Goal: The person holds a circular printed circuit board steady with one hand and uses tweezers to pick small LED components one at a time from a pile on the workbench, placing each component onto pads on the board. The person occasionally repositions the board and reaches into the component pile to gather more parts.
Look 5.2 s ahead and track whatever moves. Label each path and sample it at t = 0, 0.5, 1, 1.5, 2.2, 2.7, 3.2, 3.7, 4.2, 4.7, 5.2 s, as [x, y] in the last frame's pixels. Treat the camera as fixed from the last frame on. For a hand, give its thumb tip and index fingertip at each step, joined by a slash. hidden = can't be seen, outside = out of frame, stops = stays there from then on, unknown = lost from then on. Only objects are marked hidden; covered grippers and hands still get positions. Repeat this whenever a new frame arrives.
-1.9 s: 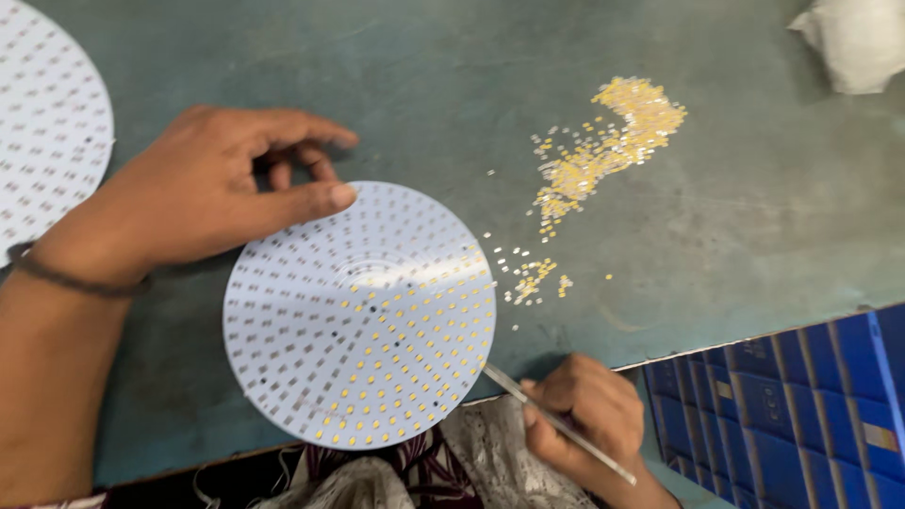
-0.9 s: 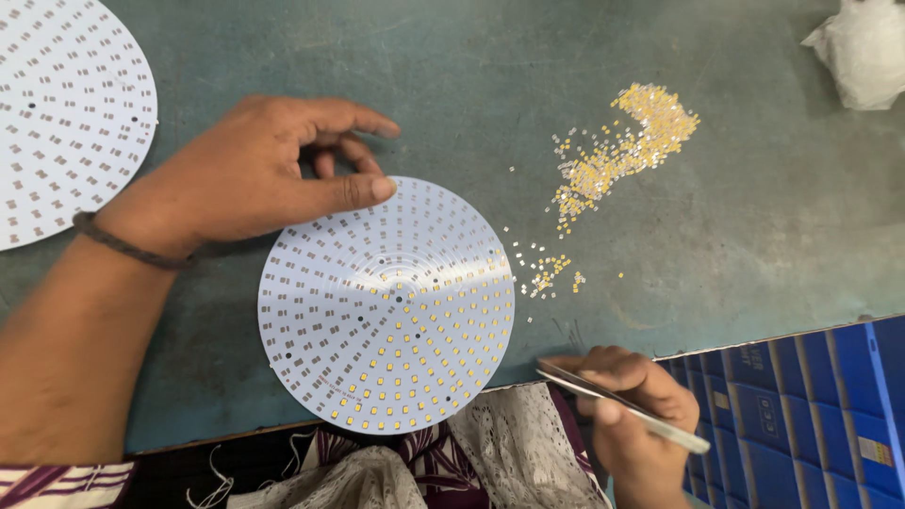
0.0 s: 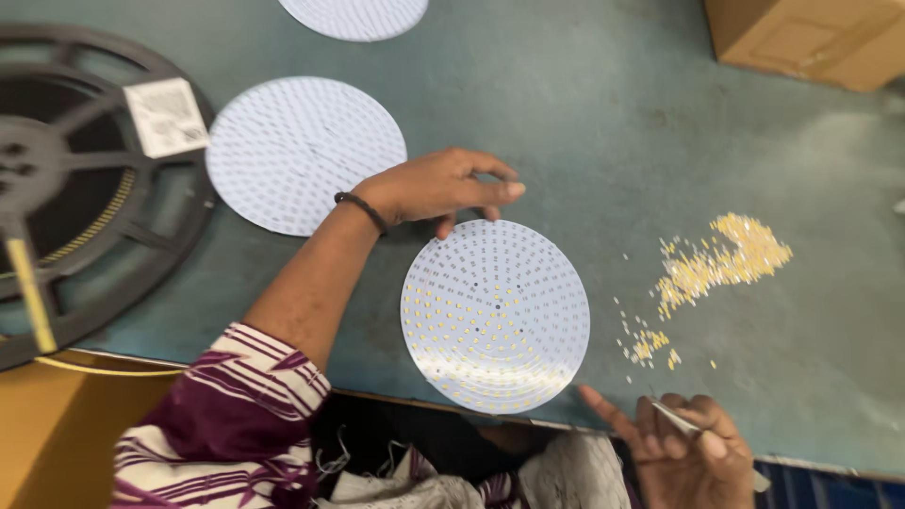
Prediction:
round white circuit board partly fitted with LEDs: [495, 315] [489, 324] [462, 314] [431, 315] [428, 323] [431, 335] [455, 332] [459, 344] [456, 346] [457, 347] [479, 341]
metal tweezers: [703, 440] [693, 450] [717, 507] [867, 265] [703, 251] [707, 376] [677, 506] [641, 462] [642, 459] [640, 457] [576, 478]
pile of tiny yellow LED chips: [721, 263] [721, 263] [721, 263] [716, 276] [683, 279] [678, 289] [667, 294] stops
left hand: [515, 194]/[511, 186] [488, 168]/[479, 180] [465, 158]/[467, 171] [431, 175]/[442, 184] [435, 197]/[437, 199] [447, 195]/[447, 193] [478, 203]/[491, 190] [492, 223]/[501, 214] [487, 223]/[497, 214] [492, 227]/[499, 219] [522, 216]/[521, 215]
right hand: [709, 442]/[691, 427] [700, 442]/[684, 460] outside [850, 253]/[845, 260] [703, 241]/[685, 241] [710, 364]/[684, 359] [643, 489]/[657, 475] [608, 434]/[632, 438] [612, 427]/[636, 434] [613, 429]/[638, 436] [542, 444]/[562, 447]

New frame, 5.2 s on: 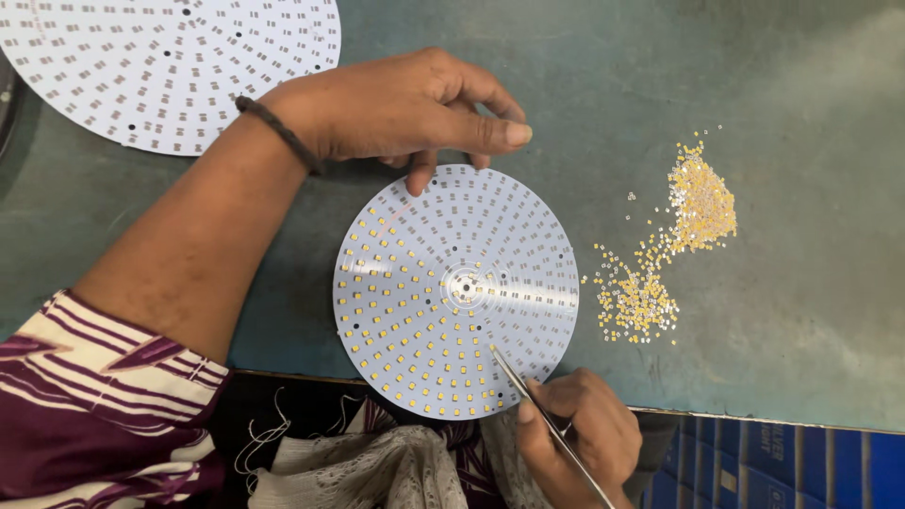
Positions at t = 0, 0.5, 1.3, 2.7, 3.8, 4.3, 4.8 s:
round white circuit board partly fitted with LEDs: [457, 291] [450, 295] [433, 298] [419, 295] [424, 295] [436, 290] [426, 294]
metal tweezers: [554, 428] [553, 415] [611, 361] [637, 417] [622, 414] [547, 481] [582, 471]
left hand: [519, 140]/[513, 133] [503, 146]/[503, 135] [484, 154]/[488, 139] [464, 144]/[480, 129] [463, 144]/[476, 130] [485, 135]/[491, 123] [467, 142]/[481, 129]
right hand: [521, 393]/[542, 397] [532, 379]/[552, 383] [590, 334]/[602, 326] [612, 379]/[633, 392] [593, 384]/[616, 391] [528, 455]/[544, 453] [555, 428]/[576, 424]

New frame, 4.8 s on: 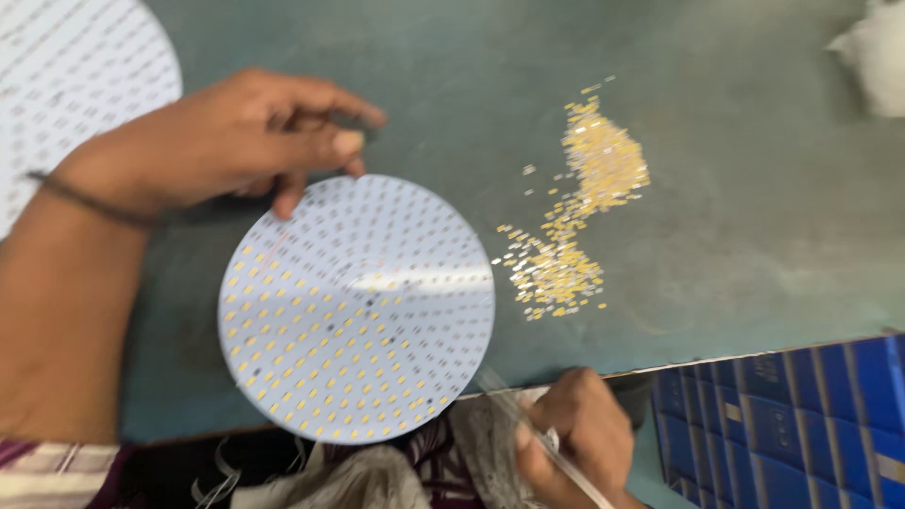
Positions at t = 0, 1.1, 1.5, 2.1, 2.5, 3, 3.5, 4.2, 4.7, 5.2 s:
metal tweezers: [549, 447] [570, 389] [536, 451] [585, 364] [582, 360] [582, 353] [585, 352] [547, 427] [577, 362] [577, 359]
left hand: [352, 148]/[380, 129] [351, 151]/[373, 130] [363, 144]/[384, 130] [344, 154]/[367, 136] [341, 156]/[363, 137] [343, 155]/[368, 136] [351, 157]/[373, 135] [362, 150]/[386, 132] [351, 157]/[375, 137] [353, 156]/[374, 136]
right hand: [517, 411]/[536, 403] [540, 362]/[560, 366] [502, 423]/[519, 419] [559, 335]/[577, 339] [554, 335]/[576, 338] [554, 331]/[574, 330] [558, 333]/[577, 332] [512, 406]/[533, 404] [546, 342]/[565, 336] [545, 343]/[565, 342]

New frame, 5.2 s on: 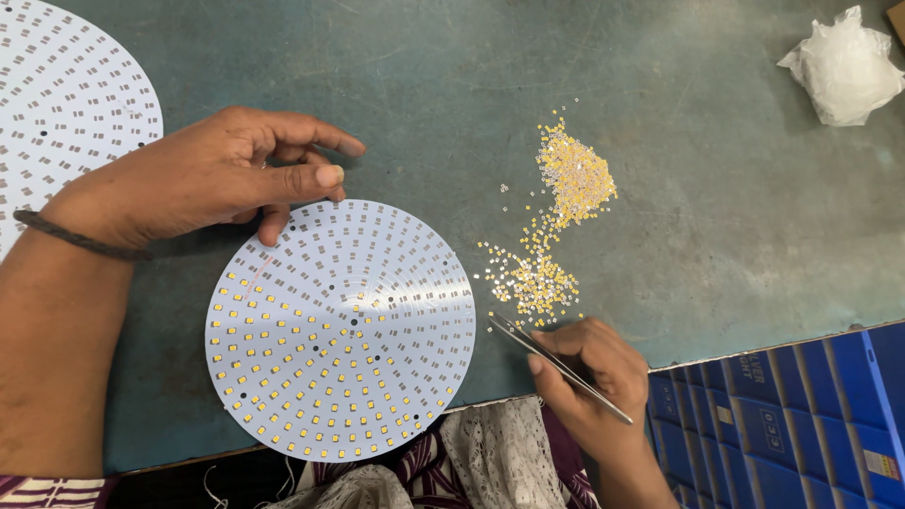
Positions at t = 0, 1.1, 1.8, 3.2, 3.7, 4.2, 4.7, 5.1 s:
metal tweezers: [560, 368] [564, 405] [590, 387] [591, 369] [543, 395] [616, 363] [577, 376] [562, 374]
right hand: [529, 354]/[548, 352] [525, 386]/[547, 382] [555, 366]/[578, 369] [558, 355]/[583, 358] [504, 390]/[527, 380] [577, 332]/[585, 330] [542, 355]/[564, 357] [525, 359]/[550, 355]

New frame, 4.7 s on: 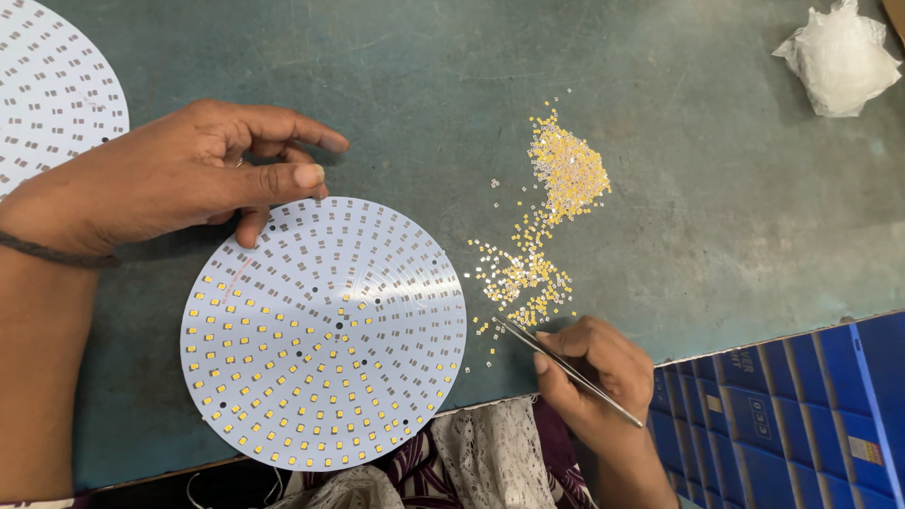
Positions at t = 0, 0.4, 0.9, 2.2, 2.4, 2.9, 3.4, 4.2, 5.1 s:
round white circuit board partly fitted with LEDs: [324, 334] [327, 333] [328, 332] [351, 319] [351, 319] [332, 332] [331, 336] [354, 320] [335, 332]
metal tweezers: [570, 372] [554, 370] [556, 375] [471, 396] [469, 396] [558, 339] [548, 340] [472, 371] [563, 330]
left hand: [314, 182]/[335, 156] [319, 180]/[336, 158] [324, 179]/[344, 155] [353, 163]/[368, 144] [355, 169]/[364, 141] [332, 181]/[350, 160] [329, 183]/[342, 161] [358, 171]/[369, 146] [335, 179]/[352, 158]
right hand: [535, 351]/[557, 353] [517, 355]/[543, 350] [518, 363]/[541, 355] [438, 375]/[457, 373] [437, 378]/[457, 374] [523, 315]/[536, 306] [518, 321]/[531, 307] [437, 360]/[452, 352] [529, 308]/[542, 299]

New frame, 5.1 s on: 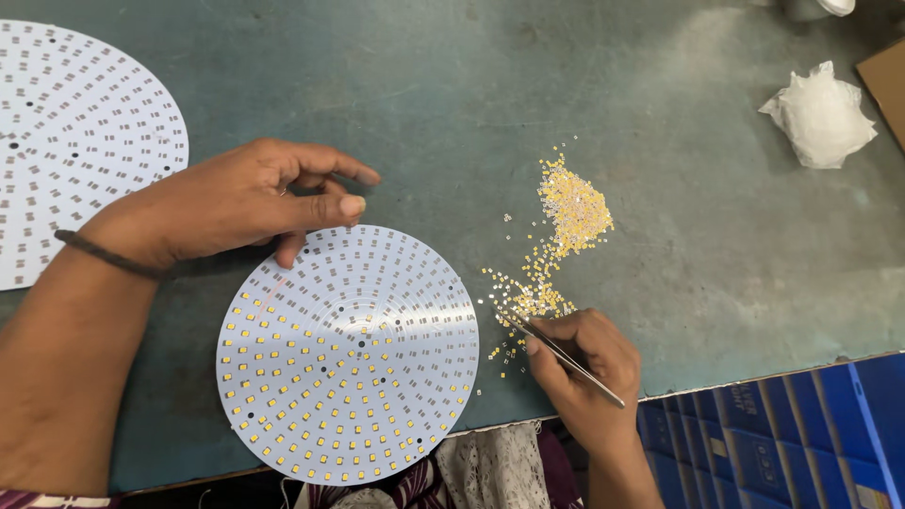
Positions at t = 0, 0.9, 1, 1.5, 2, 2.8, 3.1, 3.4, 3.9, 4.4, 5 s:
metal tweezers: [566, 361] [497, 380] [495, 380] [552, 317] [512, 366] [584, 329] [566, 326] [544, 360] [535, 361] [531, 365] [513, 370]
left hand: [359, 210]/[372, 192] [378, 206]/[386, 183] [377, 204]/[383, 183] [366, 214]/[377, 196] [375, 210]/[384, 186] [364, 213]/[376, 195] [360, 214]/[373, 195] [366, 210]/[379, 193] [376, 209]/[385, 184] [378, 208]/[384, 182] [380, 208]/[391, 178]
right hand: [533, 338]/[546, 330] [462, 381]/[474, 364] [463, 381]/[475, 366] [525, 303]/[538, 295] [483, 371]/[488, 351] [550, 311]/[558, 305] [534, 309]/[546, 299] [506, 352]/[518, 339] [502, 367]/[508, 349] [492, 372]/[501, 352] [480, 377]/[484, 354]

